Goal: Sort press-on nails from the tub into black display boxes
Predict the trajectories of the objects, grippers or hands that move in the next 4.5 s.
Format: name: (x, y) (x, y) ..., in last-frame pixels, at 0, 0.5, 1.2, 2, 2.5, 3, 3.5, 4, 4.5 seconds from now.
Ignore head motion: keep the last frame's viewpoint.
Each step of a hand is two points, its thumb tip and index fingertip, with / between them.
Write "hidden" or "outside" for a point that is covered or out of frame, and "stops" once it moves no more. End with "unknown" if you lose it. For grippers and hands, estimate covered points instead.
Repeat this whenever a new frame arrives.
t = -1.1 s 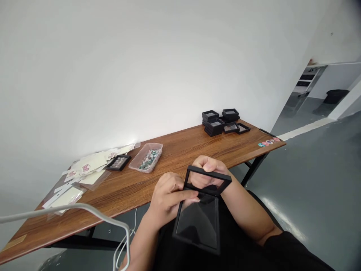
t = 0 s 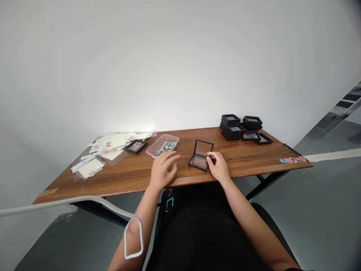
black hinged display box: (201, 156) (207, 150) stops
clear plastic tub of press-on nails: (163, 146) (178, 154) (227, 181) (226, 189) (217, 183) (214, 183) (212, 187) (211, 186) (207, 188)
right hand: (205, 156)/(208, 153) (210, 154)/(214, 149) (239, 179)/(228, 169) (224, 175)/(216, 176) (236, 181)/(228, 180) (223, 173)/(217, 173) (217, 175)/(204, 175) (213, 177)/(209, 183) (209, 192)/(211, 194)

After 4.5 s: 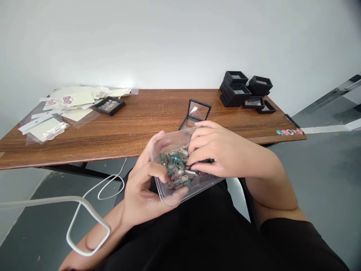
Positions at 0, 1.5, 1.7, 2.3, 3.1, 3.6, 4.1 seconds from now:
clear plastic tub of press-on nails: (187, 165) (188, 170) (182, 168) (139, 145) (131, 124) stops
teal pointed press-on nail: hidden (282, 118) (290, 110) (252, 133) (232, 156) (221, 150) (193, 163)
left hand: (182, 188)/(161, 184) (177, 194)/(154, 197) (170, 193)/(148, 196) (148, 174)/(117, 178) (137, 140)/(118, 127) (131, 149)/(99, 135) (178, 174)/(178, 162)
right hand: (191, 166)/(193, 168) (282, 126)/(261, 132) (303, 105)/(275, 120) (261, 129)/(251, 140) (242, 153)/(231, 161) (226, 141)/(223, 159) (196, 163)/(194, 170)

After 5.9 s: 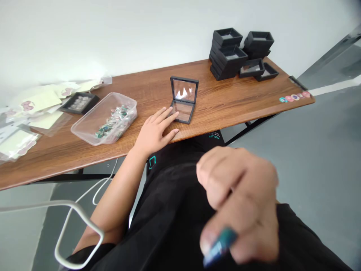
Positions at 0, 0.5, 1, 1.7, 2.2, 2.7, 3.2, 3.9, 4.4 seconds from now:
black hinged display box: (184, 101) (183, 102) (183, 101) (176, 100) stops
teal pointed press-on nail: (219, 248) (200, 178) (188, 185) (194, 176) (197, 163) (191, 160) (182, 164) (174, 168) (163, 170)
left hand: (178, 131)/(178, 114) (179, 132)/(178, 117) (181, 133)/(177, 115) (191, 129)/(178, 113) (181, 146)/(179, 123) (184, 160)/(187, 158) (181, 176)/(183, 175) (174, 171)/(172, 171) (165, 169)/(164, 170)
right hand: (228, 235)/(210, 225) (203, 180)/(196, 186) (190, 190)/(191, 189) (195, 184)/(199, 174) (200, 168)/(201, 161) (189, 154)/(194, 159) (182, 170)/(186, 169) (180, 148)/(177, 159) (196, 132)/(185, 148)

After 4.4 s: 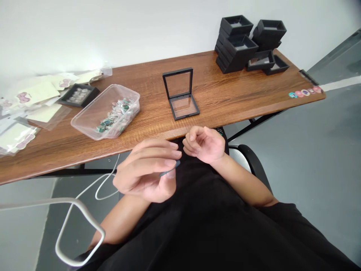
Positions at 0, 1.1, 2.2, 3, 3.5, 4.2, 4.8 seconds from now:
teal pointed press-on nail: (173, 166) (187, 139) (176, 99) (170, 102) (172, 102) (169, 103) hidden
left hand: (175, 166)/(173, 167) (182, 142)/(188, 134) (145, 138)/(134, 122) (114, 127)/(93, 118) (111, 124)/(96, 115) (125, 128)/(100, 125) (125, 128)/(99, 125)
right hand: (205, 126)/(191, 144) (181, 147)/(182, 132) (177, 106)/(173, 98) (171, 106)/(176, 101) (173, 105)/(178, 101) (172, 100)/(180, 96) (169, 103)/(175, 99)

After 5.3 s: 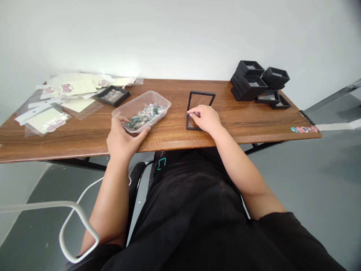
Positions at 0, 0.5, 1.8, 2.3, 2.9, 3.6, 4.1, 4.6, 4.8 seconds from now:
clear plastic tub of press-on nails: (142, 113) (144, 113) (163, 119) (197, 171) (188, 175) (179, 170) (181, 174) (186, 171) (187, 171)
grey press-on nail with pink gem: hidden hidden hidden hidden hidden (168, 174) (168, 174) (168, 174) (177, 182)
left hand: (149, 130)/(129, 122) (150, 130)/(131, 122) (159, 142)/(140, 128) unknown
right hand: (188, 114)/(192, 112) (187, 114)/(190, 111) (200, 111)/(199, 109) (243, 162)/(207, 131) (191, 164)/(190, 156) (180, 154)/(187, 157) (183, 165)/(180, 167) (183, 183)/(184, 183) (184, 181)/(185, 182)

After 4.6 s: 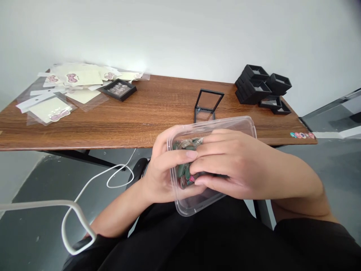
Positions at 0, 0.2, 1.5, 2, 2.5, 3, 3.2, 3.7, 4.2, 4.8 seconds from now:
clear plastic tub of press-on nails: (210, 164) (210, 164) (213, 160) (216, 163) (217, 165) (217, 161) (197, 134) (164, 113) (177, 108) (177, 108)
grey press-on nail with pink gem: (192, 178) (193, 175) hidden (210, 151) (207, 153) (222, 163) (254, 150) (266, 133) (222, 144) (217, 162)
left hand: (209, 187)/(195, 154) (210, 186)/(197, 156) (212, 184)/(202, 143) (215, 184)/(206, 148) (217, 189)/(208, 150) (214, 184)/(206, 146) (193, 158)/(174, 120) (164, 130)/(142, 105) (214, 175)/(219, 141) (218, 171)/(226, 160)

